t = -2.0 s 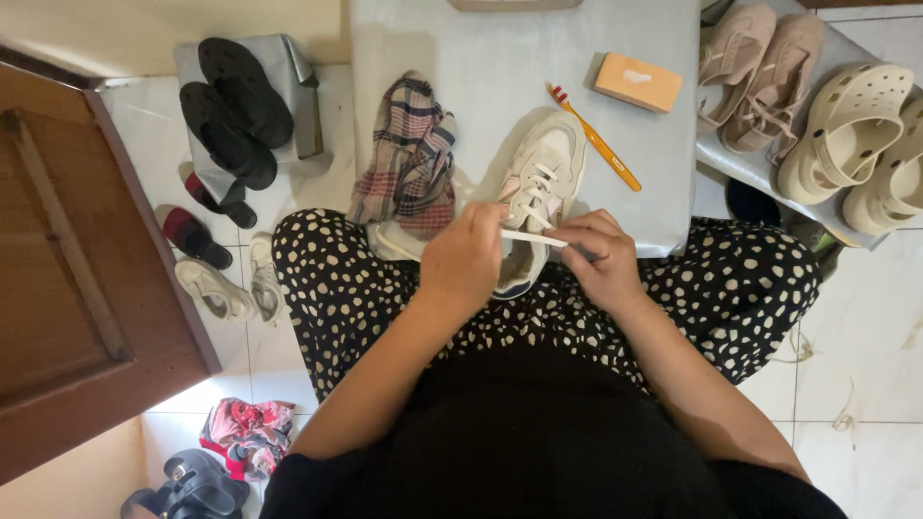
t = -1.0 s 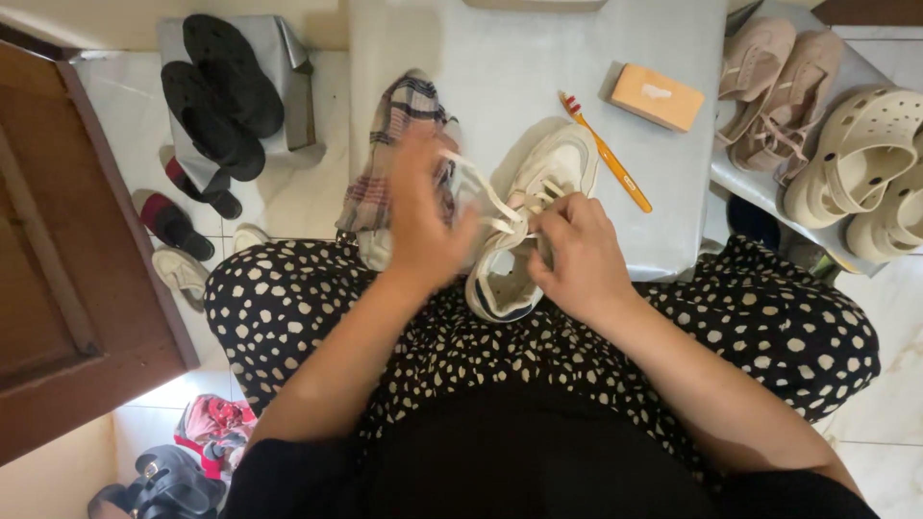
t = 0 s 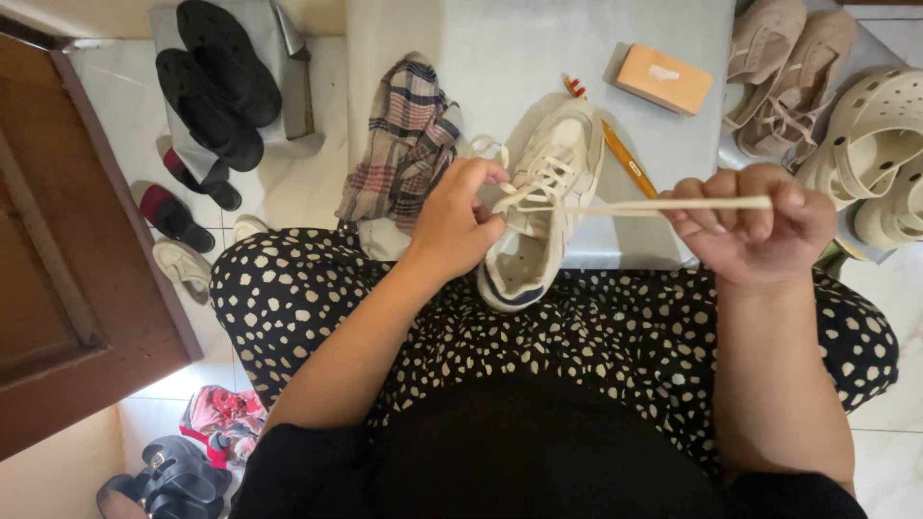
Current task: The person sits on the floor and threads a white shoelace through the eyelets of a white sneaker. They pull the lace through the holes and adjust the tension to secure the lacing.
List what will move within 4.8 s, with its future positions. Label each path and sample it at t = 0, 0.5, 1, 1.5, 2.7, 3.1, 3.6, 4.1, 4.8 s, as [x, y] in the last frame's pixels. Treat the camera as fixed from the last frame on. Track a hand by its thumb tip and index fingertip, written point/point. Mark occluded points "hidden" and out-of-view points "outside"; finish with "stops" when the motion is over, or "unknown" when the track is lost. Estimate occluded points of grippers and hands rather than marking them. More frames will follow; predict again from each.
white shoelace: [591, 206] [567, 205] [537, 202] [541, 200] [552, 192] [559, 190] [560, 185] [553, 213] [545, 184]
left hand: [491, 221]/[503, 181] [506, 228]/[519, 180] [498, 232]/[503, 201] [503, 237]/[502, 195] [554, 264]/[546, 254] [562, 244]/[550, 240] [521, 200]/[529, 180] [496, 204]/[515, 188] [534, 199]/[531, 194]
right hand: [787, 197]/[762, 235] [715, 154]/[784, 86] [550, 247]/[562, 184] [579, 238]/[583, 189] [600, 211]/[569, 198] [586, 215]/[579, 186] [610, 183]/[618, 173] [611, 239]/[604, 234] [579, 187]/[565, 186]

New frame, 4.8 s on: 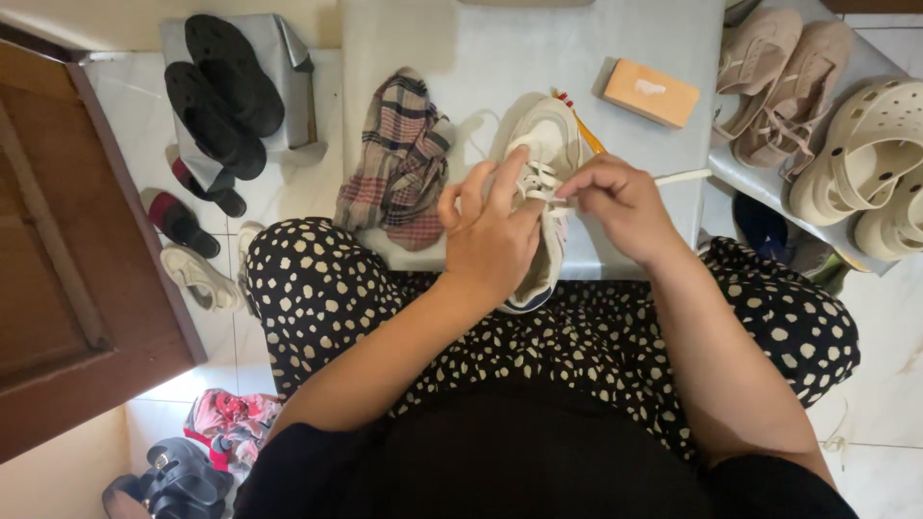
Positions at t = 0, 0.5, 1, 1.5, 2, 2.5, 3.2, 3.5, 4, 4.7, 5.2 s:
white sneaker: [538, 202] [533, 204] [530, 202] [527, 199] [526, 200] [526, 201] [524, 199] [527, 201] [521, 201] [526, 204] [518, 199]
white shoelace: [545, 195] [538, 187] [538, 200] [534, 200] [531, 197] [532, 195] [535, 196] [535, 192] [517, 221] [525, 185] [522, 218]
left hand: [534, 210]/[532, 205] [538, 216]/[540, 202] [524, 202]/[515, 212] [528, 212]/[516, 211] [514, 225]/[506, 221] [527, 217]/[514, 216] [545, 234]/[528, 218] [532, 209]/[519, 215] [483, 305]/[480, 311] [534, 226]/[522, 239] [540, 349]/[539, 334]
right hand: [579, 198]/[565, 197] [558, 228]/[560, 218] [540, 238]/[567, 199] [532, 239]/[559, 206] [536, 230]/[562, 206] [536, 228]/[557, 208] [538, 212]/[556, 206] [539, 213]/[558, 207] stops

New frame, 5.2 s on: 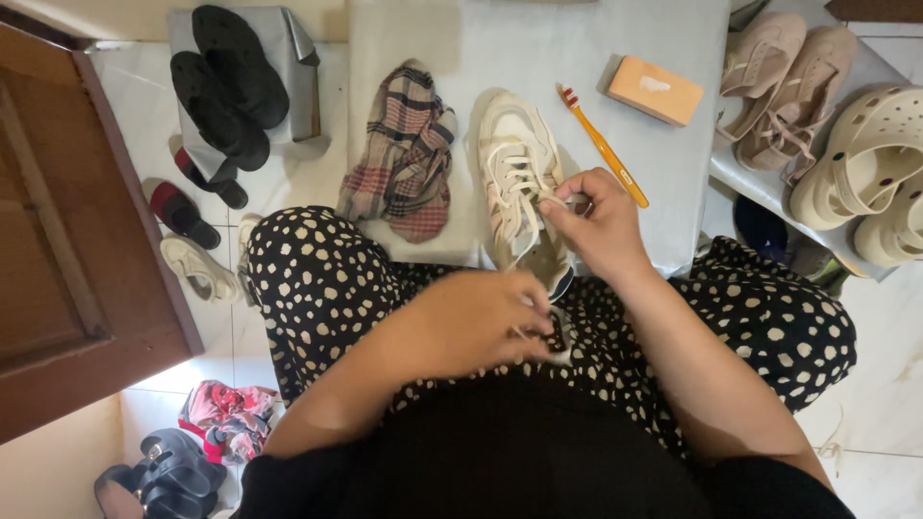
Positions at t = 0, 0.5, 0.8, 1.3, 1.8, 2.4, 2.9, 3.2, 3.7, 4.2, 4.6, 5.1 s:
white sneaker: [522, 193] [523, 198] [524, 205] [526, 206] [509, 205] [501, 191] stops
white shoelace: [525, 213] [553, 192] [546, 208] [543, 212] [514, 204] [513, 201] [518, 208] [523, 202] [513, 190] [528, 211] [545, 204] [520, 196]
left hand: [541, 344]/[540, 330] [514, 215]/[511, 212] [515, 212]/[517, 212] [532, 215]/[525, 204] [493, 226]/[491, 233] [486, 230]/[478, 233] [478, 236]/[483, 223] [479, 234]/[484, 219] [487, 225]/[488, 218] [486, 227]/[486, 218] [473, 225]/[488, 221] [492, 225]/[495, 217]
right hand: [548, 209]/[561, 206] [738, 135]/[765, 141] [738, 168]/[723, 152] [597, 224]/[586, 189] [542, 241]/[549, 228] [570, 239]/[566, 238] [555, 215]/[547, 200] [580, 193]/[569, 192] [567, 182]/[558, 200] [647, 230]/[644, 248] [688, 230]/[685, 229] [540, 222]/[549, 209]

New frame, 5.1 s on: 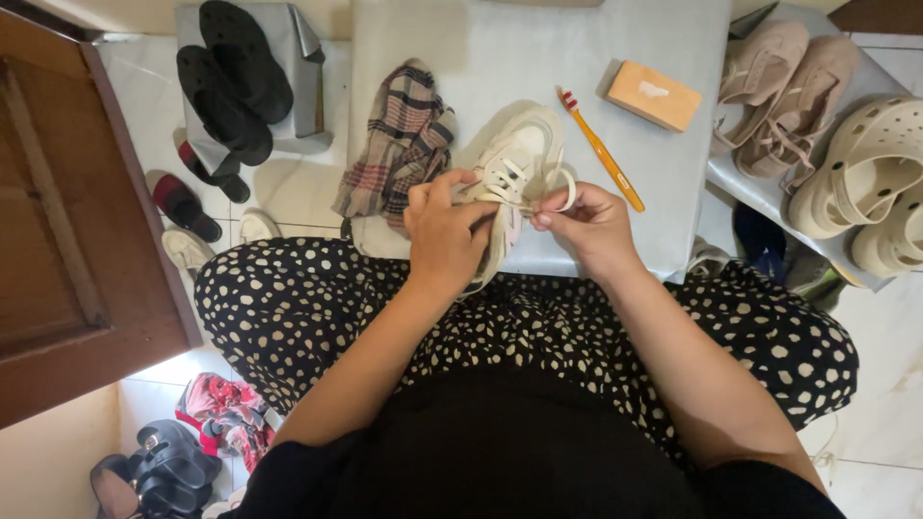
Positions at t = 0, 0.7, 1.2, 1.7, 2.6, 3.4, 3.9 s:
white sneaker: [506, 192] [506, 192] [506, 193] [508, 192] [507, 198] [488, 210] [491, 207]
white shoelace: [524, 193] [519, 185] [519, 186] [517, 186] [504, 195] [466, 260] [468, 227]
left hand: [494, 221]/[497, 213] [495, 225]/[498, 215] [496, 221]/[499, 218] [500, 219]/[498, 217] [492, 226]/[487, 231] [362, 373]/[363, 378] [404, 288]/[409, 273]
right hand: [542, 220]/[552, 207] [521, 224]/[532, 213] [511, 225]/[521, 216] [511, 217]/[520, 212] [531, 224]/[535, 182] [533, 230]/[516, 176] [502, 234]/[522, 185]

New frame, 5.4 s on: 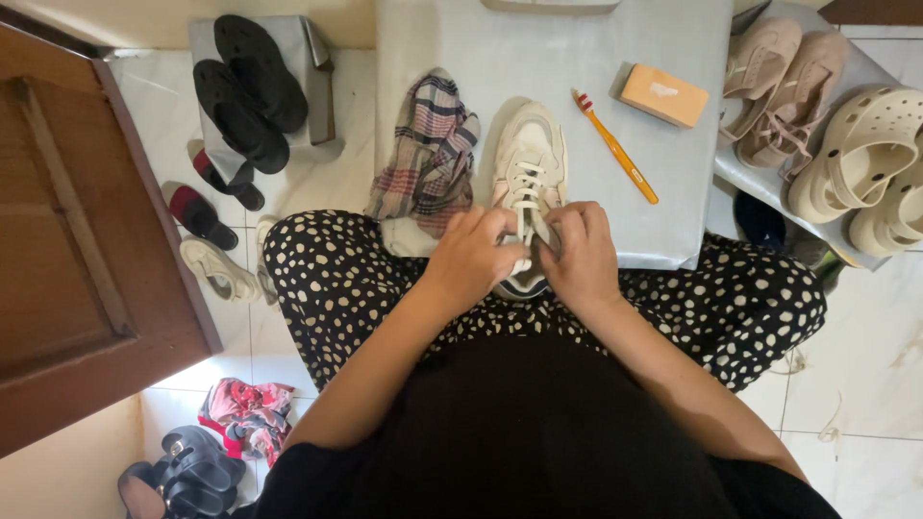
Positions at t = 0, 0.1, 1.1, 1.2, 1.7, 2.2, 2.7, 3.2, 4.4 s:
white shoelace: [526, 209] [526, 209] [529, 232] [530, 232] [526, 231] [523, 252] [545, 275] [533, 232] [521, 202]
left hand: [523, 247]/[515, 254] [521, 259]/[514, 263] [518, 280]/[503, 262] [517, 278]/[507, 265] [490, 284]/[480, 291] [523, 381]/[509, 369] [437, 395]/[436, 379] [523, 306]/[508, 298] [501, 214]/[495, 199]
right hand: [539, 242]/[552, 221] [540, 241]/[552, 219] [540, 289]/[538, 286] [544, 298]/[539, 297] [572, 306]/[553, 313] [536, 373]/[511, 319] [559, 389]/[561, 386] [519, 308]/[520, 291] [520, 221]/[530, 217]

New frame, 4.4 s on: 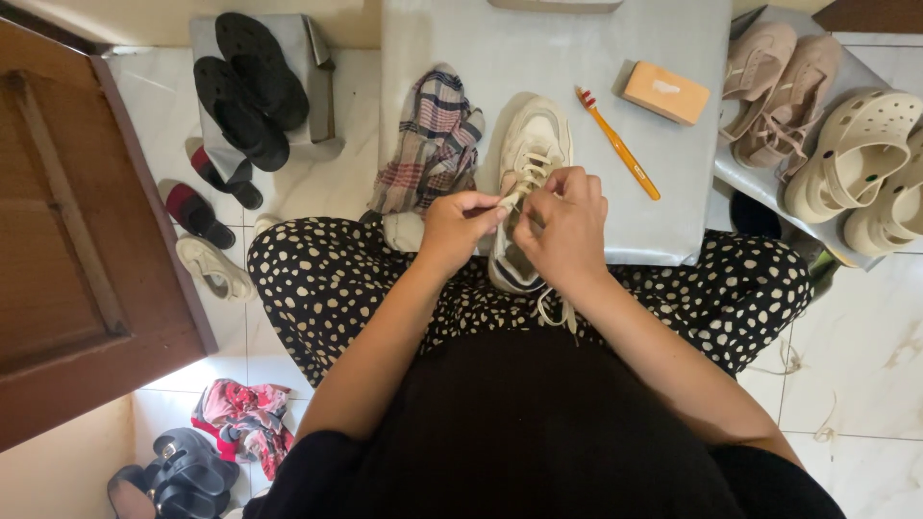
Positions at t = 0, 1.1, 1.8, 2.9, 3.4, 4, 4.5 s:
white shoelace: [522, 202] [525, 215] [493, 216] [542, 231] [540, 222] [532, 201] [529, 201]
left hand: [502, 213]/[496, 198] [473, 185]/[478, 184] [24, 409]/outside [560, 204]/[559, 156] [546, 199]/[551, 182] [525, 209]/[519, 217] [539, 211]/[532, 208]
right hand: [521, 220]/[531, 217] [529, 212]/[527, 201] [561, 229]/[556, 210] [552, 214]/[558, 197] [543, 210]/[550, 200] stops

